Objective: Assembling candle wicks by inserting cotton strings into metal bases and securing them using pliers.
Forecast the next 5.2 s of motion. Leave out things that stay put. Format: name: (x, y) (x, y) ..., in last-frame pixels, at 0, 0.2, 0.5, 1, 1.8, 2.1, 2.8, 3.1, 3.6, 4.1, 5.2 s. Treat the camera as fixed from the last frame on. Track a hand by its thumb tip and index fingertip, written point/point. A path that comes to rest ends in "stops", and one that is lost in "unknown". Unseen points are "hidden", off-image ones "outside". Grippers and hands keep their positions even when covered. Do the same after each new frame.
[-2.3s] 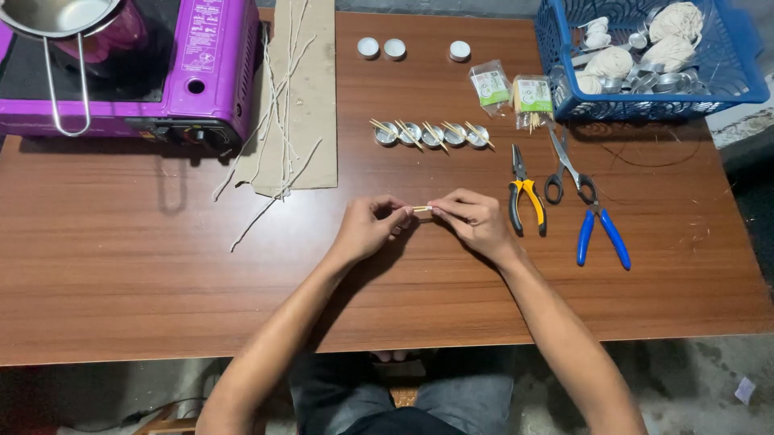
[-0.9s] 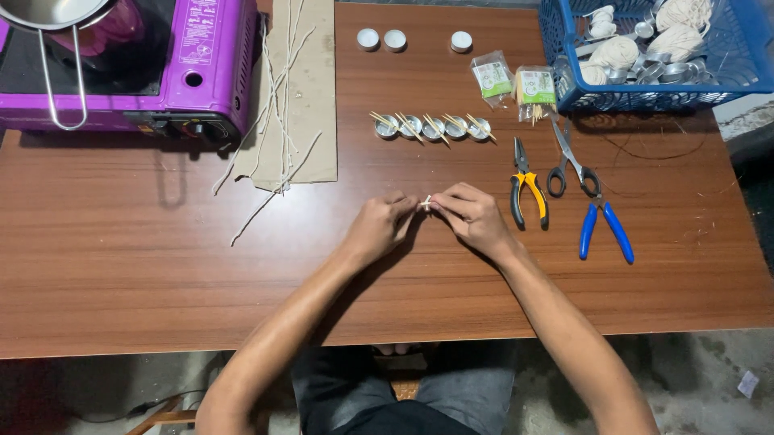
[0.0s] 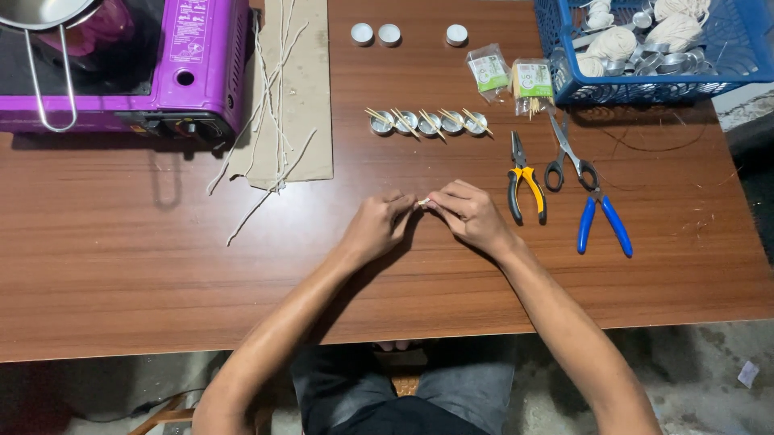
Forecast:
thin copper wire: hidden hidden hidden hidden hidden hidden hidden hidden (645, 146) (713, 141) (450, 194)
left hand: (415, 210)/(417, 215) (414, 210)/(416, 215) (412, 207)/(413, 213) (412, 208)/(415, 209) (412, 208)/(415, 214) (412, 206)/(413, 215) (412, 207)/(417, 210) (412, 205)/(419, 205) (413, 208)/(418, 208) (414, 208)/(419, 208) (401, 200)/(404, 203)
right hand: (428, 203)/(423, 200) (428, 203)/(423, 199) (432, 199)/(422, 192) (430, 201)/(425, 196) (428, 203)/(420, 195) (429, 201)/(421, 195) (462, 177)/(459, 164) (593, 145)/(586, 140) (600, 148)/(594, 143) (766, 109)/(766, 107) (454, 183)/(446, 188)

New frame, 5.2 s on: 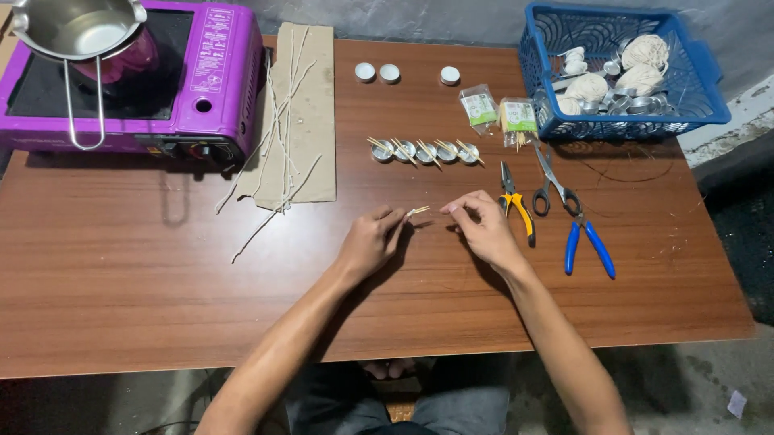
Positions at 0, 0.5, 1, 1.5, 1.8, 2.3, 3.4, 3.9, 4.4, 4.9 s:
wick with toothpicks and metal base: (416, 211) (415, 210) (418, 212) (422, 218) (422, 221) (421, 222) (423, 225) (427, 227) stops
thin copper wire: (450, 215) (463, 237) (478, 252) (442, 245) (443, 252) (442, 248) (439, 241) stops
left hand: (405, 220)/(407, 223) (406, 221)/(410, 219) (407, 224)/(409, 225) (410, 229)/(410, 229) (410, 235)/(413, 232) (410, 231)/(415, 231) (412, 233)/(420, 233) stops
right hand: (453, 205)/(446, 210) (457, 213)/(453, 209) (474, 201)/(470, 200) (435, 228)/(432, 217) (435, 229)/(431, 217) (433, 227)/(428, 215) (433, 229)/(429, 219) stops

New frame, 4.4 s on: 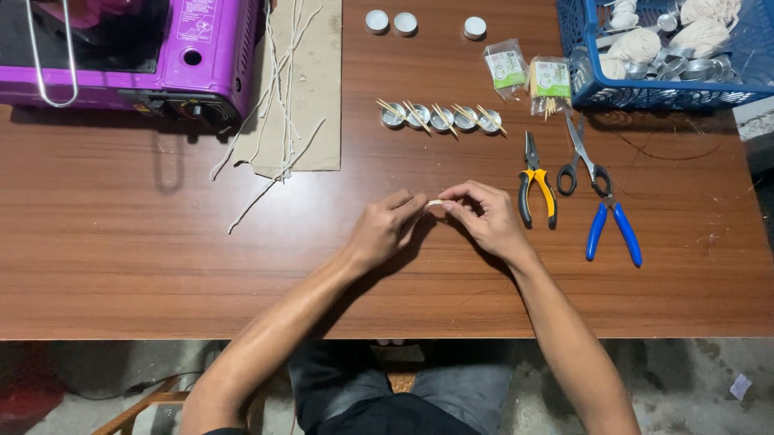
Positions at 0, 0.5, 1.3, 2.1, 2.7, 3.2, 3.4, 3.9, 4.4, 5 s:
wick with toothpicks and metal base: (435, 203) (437, 206) (430, 209) (429, 213) (432, 226) (434, 202) (431, 202) (429, 190) (430, 199) (430, 197)
blue-handled wire cutters: (612, 227) (612, 227) (612, 227) (612, 227) (612, 227) (612, 227) (612, 227) (612, 227) (607, 221) (629, 250)
left hand: (422, 211)/(433, 208) (422, 214)/(430, 212) (418, 211)/(429, 208) (420, 218)/(433, 215) (419, 228)/(430, 226) (420, 206)/(429, 200) (421, 207)/(429, 202) (413, 198)/(424, 196) (417, 203)/(424, 203) (418, 203)/(424, 199)
right hand: (443, 204)/(442, 198) (445, 207)/(442, 200) (437, 211)/(432, 204) (440, 212)/(433, 208) (438, 218)/(441, 220) (439, 221)/(442, 220) (438, 222)/(439, 221) (498, 201)/(484, 188) (590, 233)/(612, 227) (629, 264)/(631, 265)

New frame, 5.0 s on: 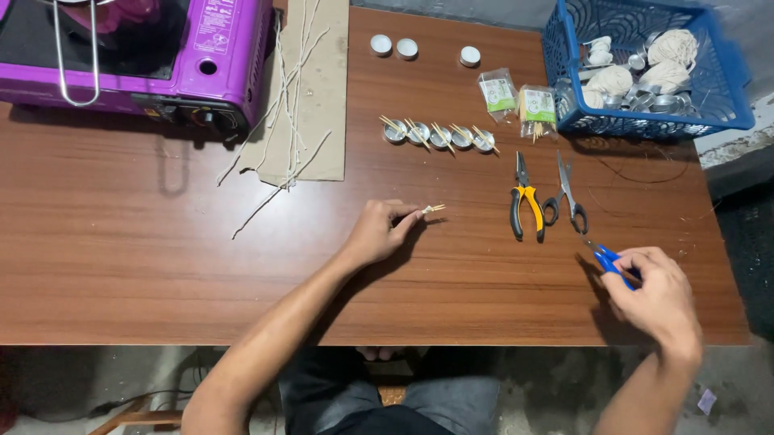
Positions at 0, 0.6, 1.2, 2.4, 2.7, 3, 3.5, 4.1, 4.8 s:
wick with toothpicks and metal base: (432, 209) (433, 210) (433, 214) (433, 213) (434, 213) (434, 213) (427, 207) (424, 200) (407, 181)
blue-handled wire cutters: (613, 263) (477, 214) (475, 219) (477, 219) (476, 218) (475, 217) (462, 211) (466, 207) (475, 193)
left hand: (421, 214)/(426, 211) (421, 217)/(427, 212) (424, 216)/(430, 213) (422, 217)/(428, 214) (422, 217)/(428, 213) (423, 217)/(429, 212) (418, 217)/(425, 211) (413, 211)/(419, 208) (400, 190)/(404, 185)
right hand: (613, 276)/(614, 277) (469, 223)/(493, 223) (469, 227)/(491, 230) (469, 228)/(489, 229) (467, 228)/(485, 228) (466, 225)/(484, 225) (453, 219)/(475, 219) (457, 214)/(481, 214) (463, 202)/(479, 198)

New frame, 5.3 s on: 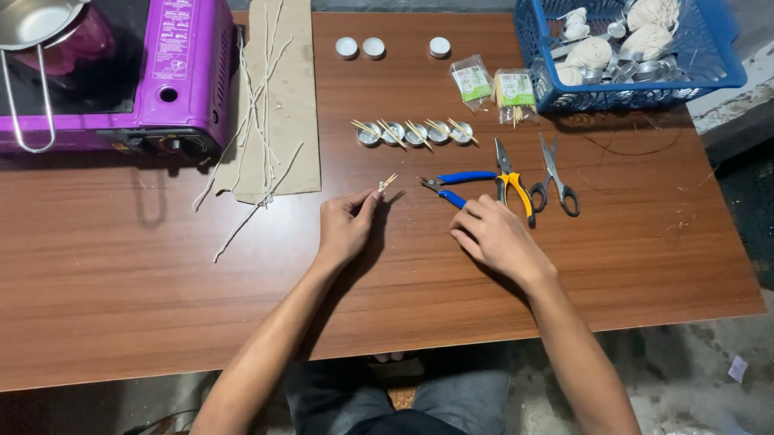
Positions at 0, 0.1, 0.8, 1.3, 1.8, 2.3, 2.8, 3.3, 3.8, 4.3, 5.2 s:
wick with toothpicks and metal base: (386, 184) (387, 185) (405, 201) (405, 210) (405, 213) (406, 214) (408, 215) (407, 217) (400, 209) (401, 209) (402, 218)
yellow and black needle-nose pliers: (510, 181) (510, 181) (510, 181) (510, 181) (510, 181) (510, 181) (510, 181) (510, 181) (502, 182) (515, 181) (460, 210)
left hand: (376, 195)/(381, 188) (379, 196)/(383, 189) (393, 209)/(400, 206) (394, 215)/(402, 212) (396, 215)/(405, 213) (398, 218)/(406, 213) (400, 218)/(404, 220) (396, 227)/(393, 228) (381, 214)/(382, 215) (378, 216)/(383, 214) (384, 226)/(386, 223)
right hand: (454, 233)/(458, 228) (467, 227)/(468, 226) (523, 155)/(523, 147) (414, 209)/(413, 206) (411, 213)/(415, 210) (413, 212)/(411, 208) (414, 217)/(415, 212) (417, 217)/(418, 212) (494, 191)/(520, 193) (525, 190)/(535, 190) (465, 225)/(485, 221)

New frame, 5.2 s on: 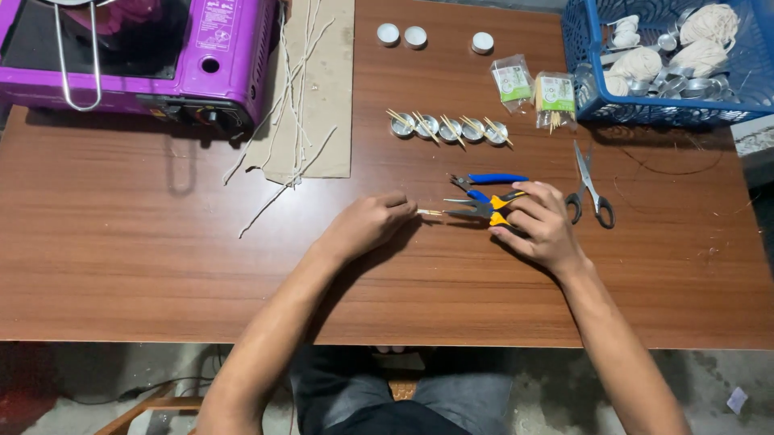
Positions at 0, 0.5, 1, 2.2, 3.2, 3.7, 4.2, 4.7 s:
yellow and black needle-nose pliers: (491, 211) (486, 221) stops
left hand: (409, 219)/(412, 216) (415, 224)/(414, 223) (414, 218)/(419, 222) (414, 222)/(419, 227) (416, 229)/(419, 233) stops
right hand: (490, 226)/(510, 225) (482, 235)/(504, 236) (484, 236)/(503, 239) (483, 238)/(503, 240) (480, 240)/(489, 204) (484, 237)/(489, 205) (484, 240)/(496, 232) (482, 240)/(493, 229)

